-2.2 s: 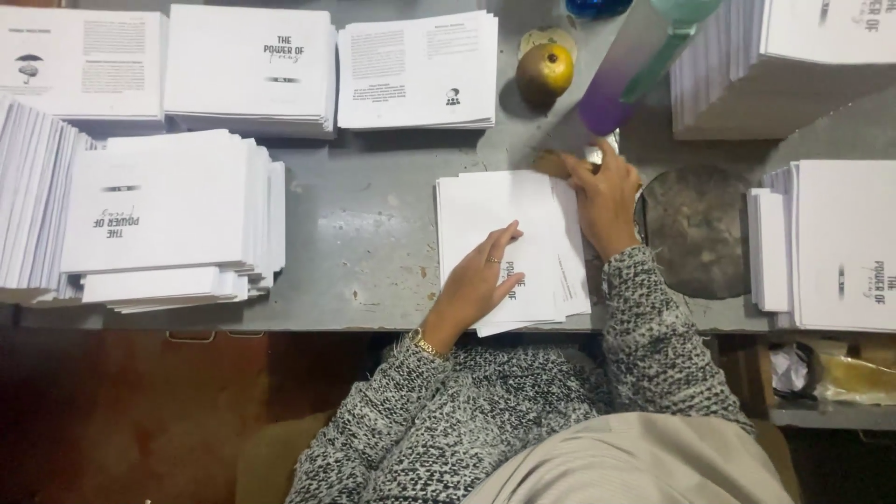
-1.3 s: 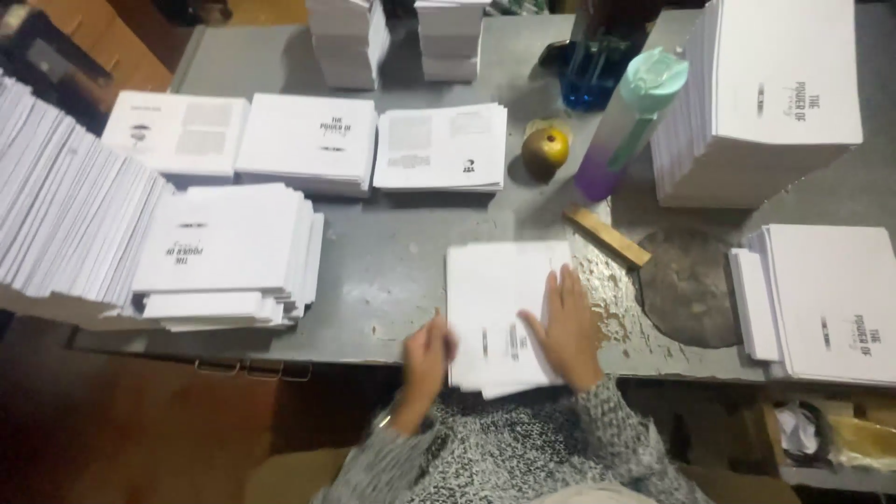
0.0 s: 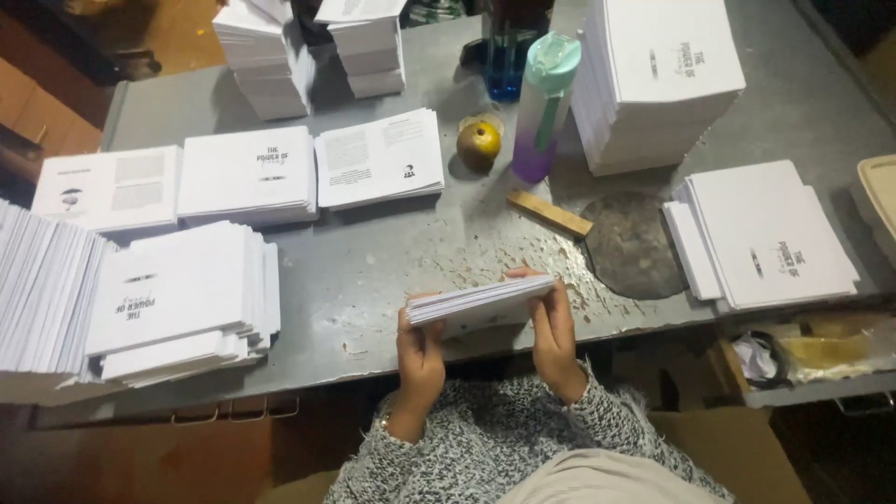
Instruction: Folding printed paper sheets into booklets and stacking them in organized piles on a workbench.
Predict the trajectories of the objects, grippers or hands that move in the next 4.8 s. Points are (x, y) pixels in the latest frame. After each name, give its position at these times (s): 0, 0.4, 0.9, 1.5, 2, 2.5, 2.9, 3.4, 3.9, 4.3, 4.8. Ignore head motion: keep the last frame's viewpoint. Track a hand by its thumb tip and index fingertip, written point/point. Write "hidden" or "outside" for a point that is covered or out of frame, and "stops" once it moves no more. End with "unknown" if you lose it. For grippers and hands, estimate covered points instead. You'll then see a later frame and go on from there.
booklet of folded sheets with title cover: (480, 304) (472, 301) (528, 355) (656, 297) (716, 221) (726, 229) (729, 233) stops
folded printed sheets with title cover: (168, 287) (168, 287) (168, 287) (168, 287) (168, 287) (168, 287) (168, 287) (168, 287) (168, 287) (206, 283) (199, 262)
left hand: (439, 318)/(435, 305) (436, 330)/(426, 309) (469, 357)/(459, 319) (598, 262)/(596, 253) (670, 221)/(664, 216) (681, 224)/(670, 216) (682, 226)/(661, 214) (622, 258)/(612, 245) (237, 367)/(235, 364) (194, 344)/(187, 320) (152, 313)/(153, 298)
right hand: (533, 295)/(521, 275) (527, 312)/(538, 282) (574, 326)/(562, 329) outside/(886, 284) outside outside outside (889, 295)/(870, 280) (560, 298)/(553, 280) (553, 286)/(549, 274) (553, 289)/(548, 277)

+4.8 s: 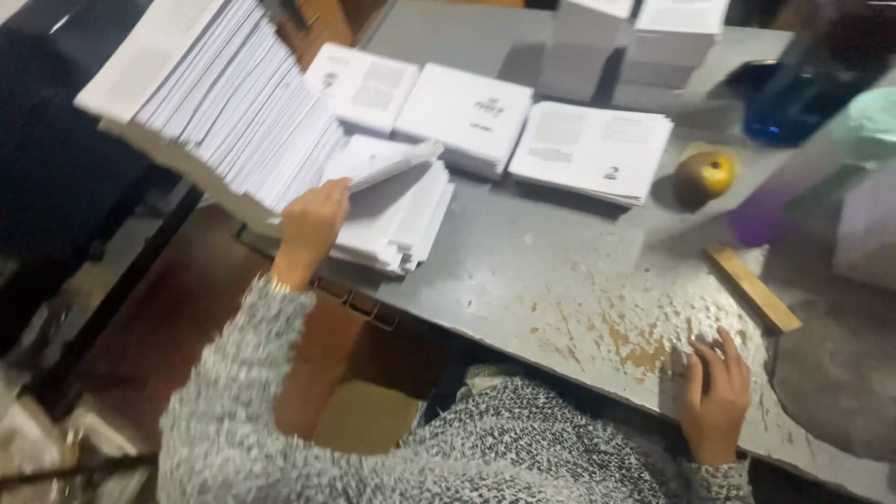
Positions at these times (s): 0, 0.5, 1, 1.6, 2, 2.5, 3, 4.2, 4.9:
folded printed sheets with title cover: (388, 168) (501, 266) (502, 259) stops
folded sheet with printed text: hidden hidden hidden (502, 254) (577, 299) (599, 314) (616, 323) stops
folded sheet with text and small picture: hidden hidden hidden hidden (490, 258) (490, 258) (490, 258) (576, 292) (613, 321)
left hand: (344, 192)/(348, 180) (455, 249)/(458, 238) (478, 253)/(452, 234) (464, 281)/(449, 263) (579, 366)/(602, 354) (610, 412)/(620, 381) (611, 409)/(627, 382) (564, 351)/(573, 348) (610, 401)/(612, 375)
right hand: (694, 359)/(693, 343) (695, 361)/(695, 346) (696, 359)/(696, 342) (694, 358)/(694, 343) (699, 359)/(699, 345) (688, 356)/(689, 346) (665, 364)/(669, 345) (621, 388)/(650, 334) (634, 375)/(706, 322)

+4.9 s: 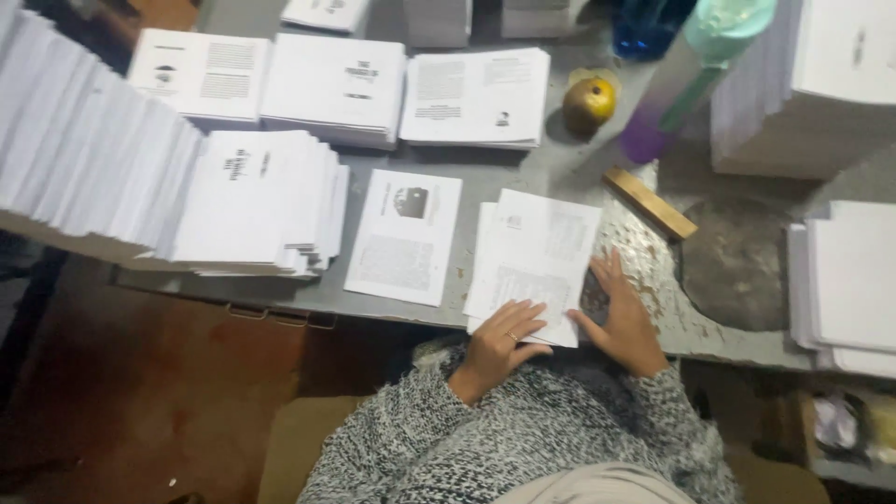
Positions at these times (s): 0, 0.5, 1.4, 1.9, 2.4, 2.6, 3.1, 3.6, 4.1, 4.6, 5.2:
folded sheet with text and dark picture: (403, 237) (403, 237) (528, 263) (532, 264) (531, 262) (531, 262) hidden hidden hidden hidden hidden
folded sheet with umbrella picture: hidden hidden (405, 242) (405, 242) (411, 242) (418, 237) (525, 270) (525, 268) (532, 264) (534, 274) (593, 272)
left hand: (550, 345)/(546, 320) (420, 271)/(394, 258) (536, 328)/(545, 312) (543, 331)/(537, 310) (404, 287)/(353, 273) (400, 283)/(376, 274) (537, 335)/(550, 314) (566, 359)/(551, 311) (533, 232)/(526, 194) (482, 199)/(508, 204) (589, 318)/(596, 279)
right hand: (566, 314)/(618, 247) (565, 316)/(555, 281) (557, 330)/(615, 248) (570, 320)/(560, 279) (556, 329)/(560, 279) (555, 328)/(560, 278) (560, 324)/(616, 248) (573, 309)/(592, 255) (534, 342)/(532, 317) (535, 359)/(551, 298) (602, 311)/(624, 301)

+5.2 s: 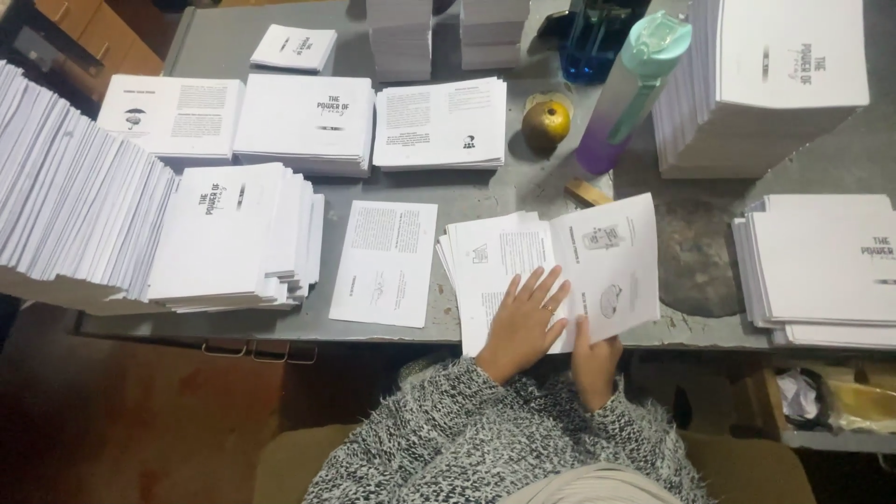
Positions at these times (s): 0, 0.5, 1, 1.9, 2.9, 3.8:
folded sheet with umbrella picture: (567, 277) (567, 274) (541, 271) (584, 280) (497, 312) (515, 322)
left hand: (567, 321)/(570, 284) (568, 320)/(567, 283) (565, 319)/(565, 283) (472, 319)/(455, 299) (470, 311)/(461, 306) (473, 336)/(470, 338)
right hand: (579, 314)/(598, 303) (587, 310)/(599, 294) (556, 320)/(567, 287) (602, 331)/(594, 320) (532, 352)/(515, 324) (561, 346)/(571, 312)

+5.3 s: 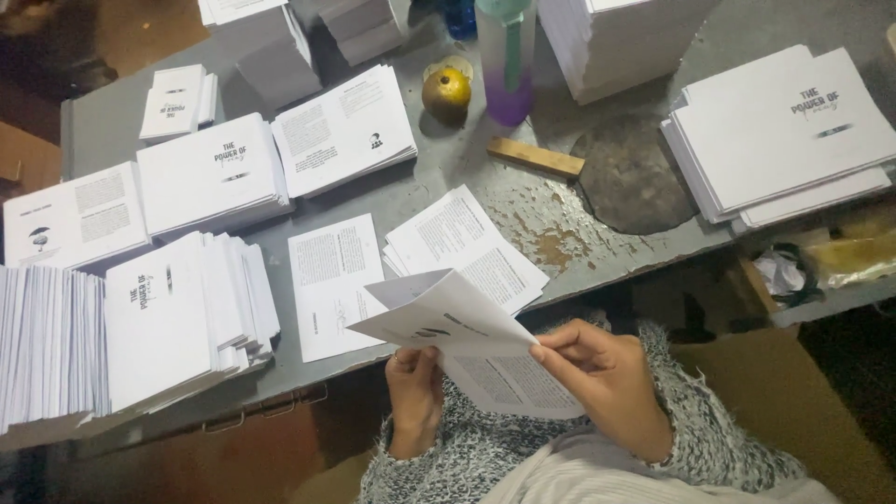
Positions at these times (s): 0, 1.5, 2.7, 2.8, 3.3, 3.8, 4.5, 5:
wooden folding block: (536, 157) (536, 157) (536, 157) (536, 157) (520, 158) (496, 258) (490, 230) (498, 158)
folded sheet with umbrella picture: (469, 340) (465, 299) (438, 263) stops
left hand: (435, 346)/(438, 354) (431, 300)/(420, 298) (419, 271)/(416, 246) (454, 271)/(464, 251) (487, 282)/(492, 257) (484, 284)/(457, 243) stops
right hand: (535, 356)/(528, 347) (516, 269)/(517, 265) (487, 246)/(492, 241) (489, 247)/(494, 242) (525, 179)/(525, 151) (512, 261)/(488, 245) (503, 237)/(482, 223) (500, 183)/(497, 156)

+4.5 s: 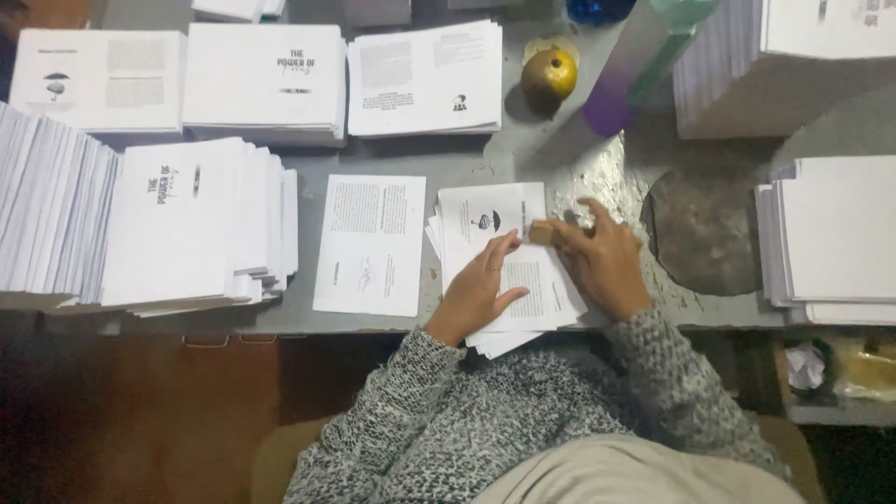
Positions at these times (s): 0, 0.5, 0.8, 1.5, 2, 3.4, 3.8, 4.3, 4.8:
wooden folding block: (547, 232) (586, 162) (604, 171) stops
folded printed sheets with title cover: (370, 245) (370, 245) (370, 245) (370, 245) (370, 245) (492, 268) (507, 259) (553, 246) (519, 266)
left hand: (527, 293)/(516, 232) (529, 293)/(519, 233) (517, 273)/(515, 233) (461, 315)/(461, 302) (372, 303)/(322, 301) (477, 234)/(451, 192) (486, 259)/(482, 228) (551, 302)/(559, 266) (512, 296)/(507, 275)
right hand: (561, 245)/(546, 224) (580, 189)/(588, 161) (534, 275)/(554, 245) (497, 340)/(492, 288) (494, 322)/(501, 288) (512, 335)/(526, 309) (509, 344)/(548, 274) (572, 292)/(580, 276) (547, 298)/(543, 277)

